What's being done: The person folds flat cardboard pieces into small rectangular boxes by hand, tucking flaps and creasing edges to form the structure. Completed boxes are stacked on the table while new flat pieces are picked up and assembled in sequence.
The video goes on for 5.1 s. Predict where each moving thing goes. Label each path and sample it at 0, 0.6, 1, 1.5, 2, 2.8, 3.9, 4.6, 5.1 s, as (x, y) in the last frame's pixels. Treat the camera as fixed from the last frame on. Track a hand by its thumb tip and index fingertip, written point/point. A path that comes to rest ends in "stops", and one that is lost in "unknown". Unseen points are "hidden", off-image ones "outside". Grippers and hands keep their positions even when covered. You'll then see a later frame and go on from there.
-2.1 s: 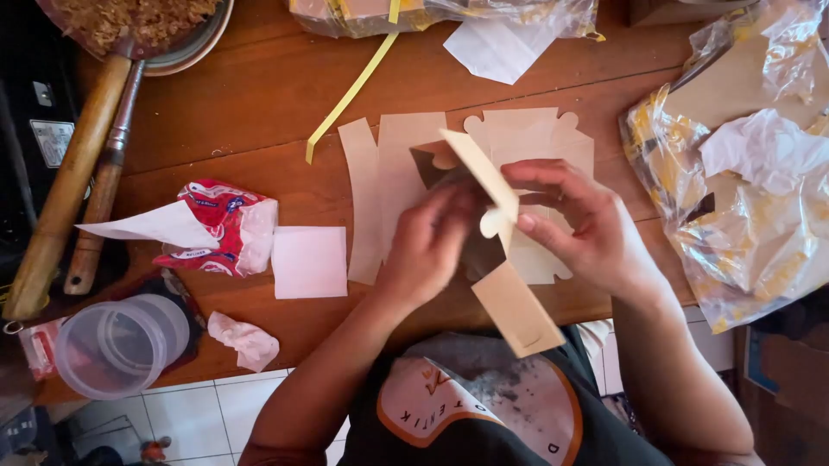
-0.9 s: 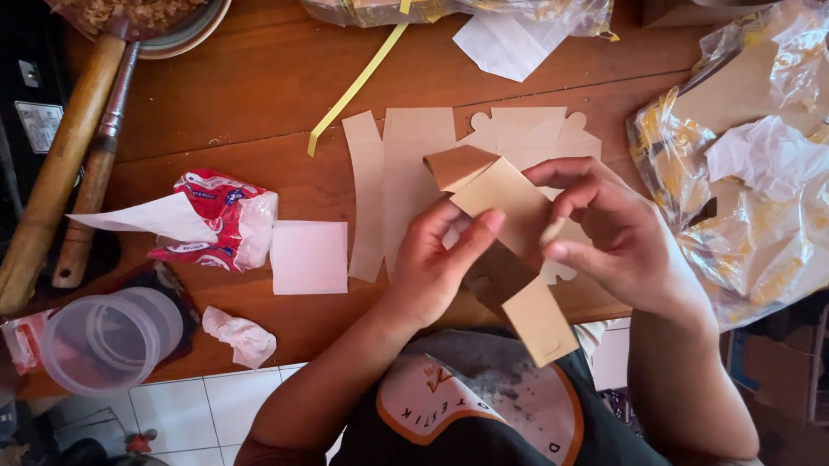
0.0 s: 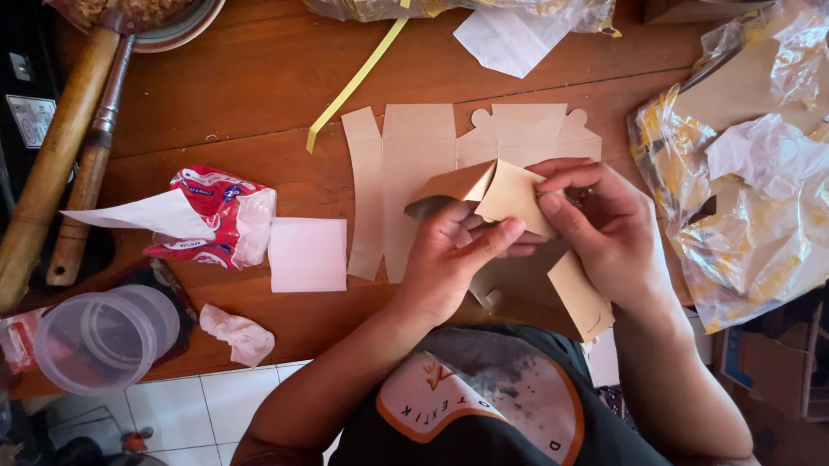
brown cardboard food box: (516, 239) (499, 235) (473, 169) (457, 162) (469, 167) (474, 172) (487, 179) (481, 207) (472, 201)
left hand: (516, 227)/(525, 206) (563, 251)/(540, 207) (525, 223)/(542, 207) (523, 221)/(529, 198) (521, 220)/(510, 218) (514, 210)/(521, 176) (536, 254)/(560, 214) (426, 232)/(450, 223) (398, 192)/(391, 161)
right hand: (549, 198)/(542, 191) (542, 212)/(535, 185) (595, 146)/(602, 186) (548, 205)/(554, 160) (547, 183)/(548, 157) (547, 199)/(562, 161) (570, 226)/(573, 196) (541, 188)/(556, 135) (528, 194)/(542, 156)

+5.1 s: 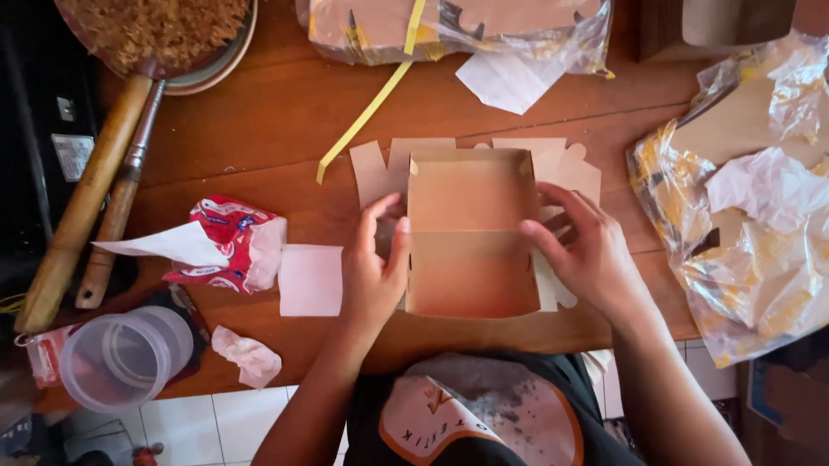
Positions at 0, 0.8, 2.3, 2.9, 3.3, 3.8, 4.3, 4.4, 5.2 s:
brown cardboard food box: (473, 233) (475, 229) (473, 228) (481, 244) (506, 237) (487, 188) outside outside outside
left hand: (402, 225)/(396, 196) (428, 201)/(442, 173) (431, 192)/(440, 142) (464, 208)/(458, 160) (439, 253)/(456, 219) (430, 217)/(406, 202) outside outside outside
right hand: (528, 227)/(541, 190) (506, 195)/(500, 161) (494, 172)/(500, 119) (501, 197)/(517, 136) (554, 240)/(530, 213) (519, 234)/(547, 217) outside outside outside

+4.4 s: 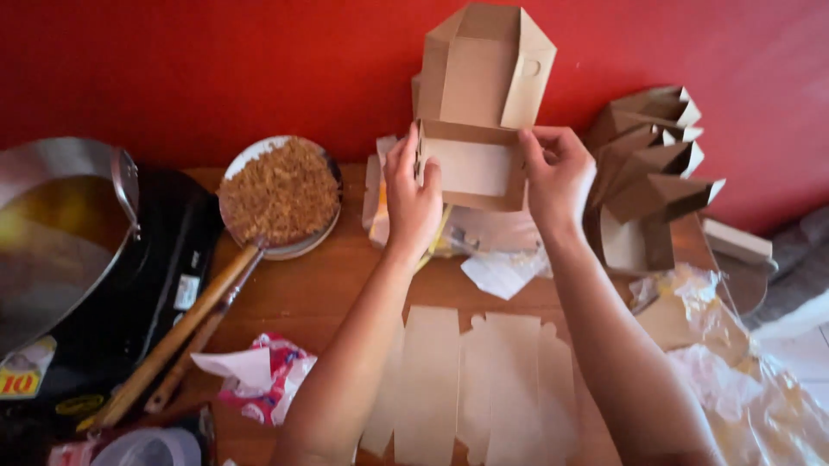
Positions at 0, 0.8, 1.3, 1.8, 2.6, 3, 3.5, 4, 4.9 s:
brown cardboard food box: (479, 119) (457, 130) (454, 131) (454, 131) hidden hidden hidden hidden hidden
left hand: (433, 164)/(413, 126) (427, 178)/(412, 135) (437, 185)/(405, 150) (427, 401)/(426, 369) (429, 462)/(422, 455) (397, 447)/(404, 444) (415, 457)/(422, 436) (402, 463)/(411, 434) (432, 429)/(416, 417)
right hand: (526, 132)/(532, 128) (500, 132)/(503, 124) (504, 179)/(512, 160) (491, 389)/(483, 375) outside/(451, 449) (452, 457)/(454, 444) (434, 431)/(460, 368) (449, 436)/(456, 361) (416, 355)/(432, 314)

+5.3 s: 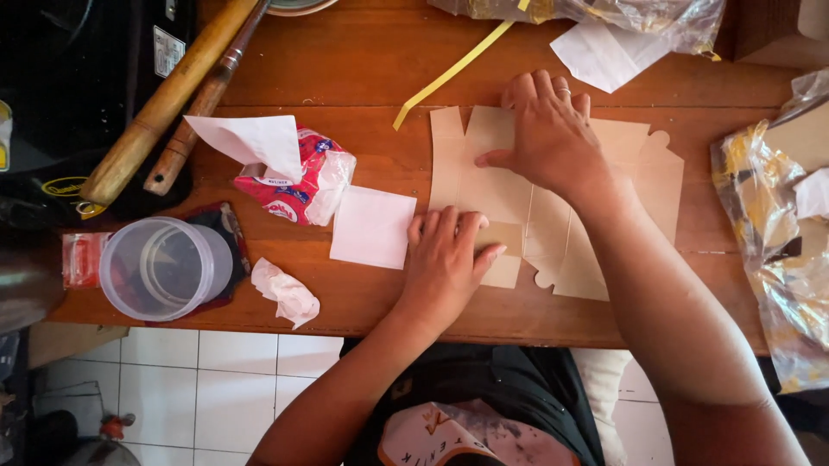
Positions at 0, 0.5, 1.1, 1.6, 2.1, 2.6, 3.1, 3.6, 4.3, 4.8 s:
left hand: (500, 245)/(479, 230) (498, 253)/(483, 225) (500, 241)/(479, 143) (518, 238)/(493, 149) (526, 235)/(517, 156) (518, 234)/(518, 158) (523, 233)/(553, 136) (526, 233)/(547, 145) (560, 289)/(566, 249) (551, 285)/(568, 243)
right hand: (477, 165)/(510, 108) (498, 145)/(503, 132) (507, 184)/(500, 146) (541, 190)/(535, 145) (588, 141)/(587, 111) (560, 160)/(568, 143) (540, 188)/(552, 159) (576, 202)/(583, 156) (612, 244)/(615, 215) (606, 247)/(610, 212)

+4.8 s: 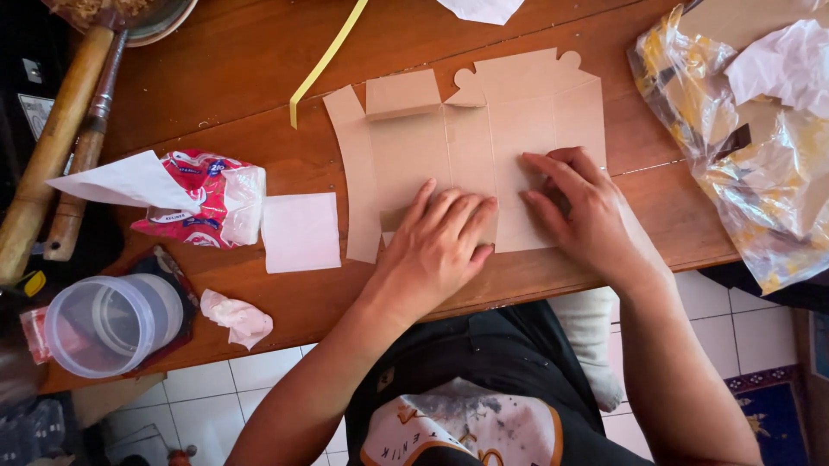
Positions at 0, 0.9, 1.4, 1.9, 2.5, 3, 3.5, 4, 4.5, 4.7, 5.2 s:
left hand: (490, 248)/(492, 201) (464, 211)/(462, 172) (454, 208)/(444, 143) (458, 217)/(489, 195) (495, 216)/(496, 211) (519, 227)/(535, 196) (533, 236)/(530, 203) (553, 237)/(537, 215) (566, 236)/(539, 219) (565, 233)/(543, 223) (542, 180)/(532, 158)
right hand: (530, 195)/(525, 157) (481, 208)/(487, 187) (489, 211)/(499, 180) (534, 260)/(535, 198) (544, 224)/(536, 208) (544, 203)/(561, 153) (548, 194)/(561, 131) (508, 88)/(529, 34) (531, 88)/(526, 73) (550, 101)/(519, 101) (531, 152)/(538, 138)

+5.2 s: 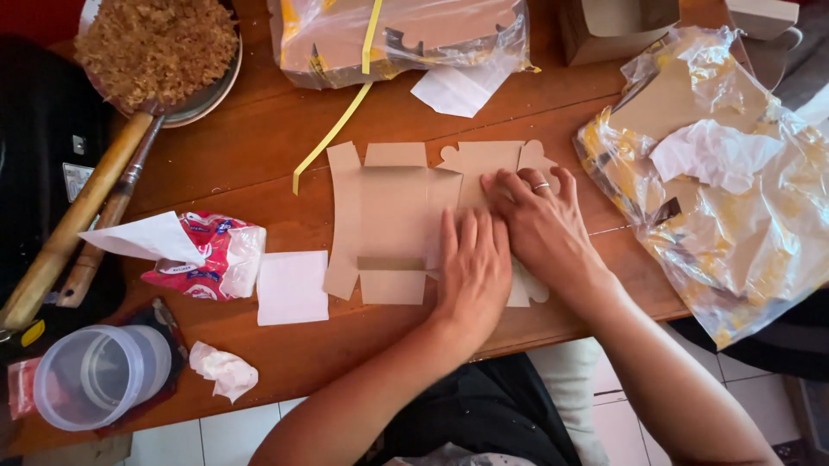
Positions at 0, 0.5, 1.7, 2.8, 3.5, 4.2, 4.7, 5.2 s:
left hand: (503, 241)/(494, 223) (500, 232)/(493, 192) (502, 235)/(492, 190) (494, 245)/(489, 193) (519, 253)/(522, 248) (521, 302)/(518, 276) (518, 295)/(528, 266) (506, 272)/(521, 273)
right hand: (495, 218)/(501, 207) (531, 178)/(526, 155) (532, 197)/(530, 191) (526, 294)/(538, 264) (522, 298)/(538, 256) (542, 270)/(543, 267) (539, 268)/(560, 247) (566, 279)/(592, 250)

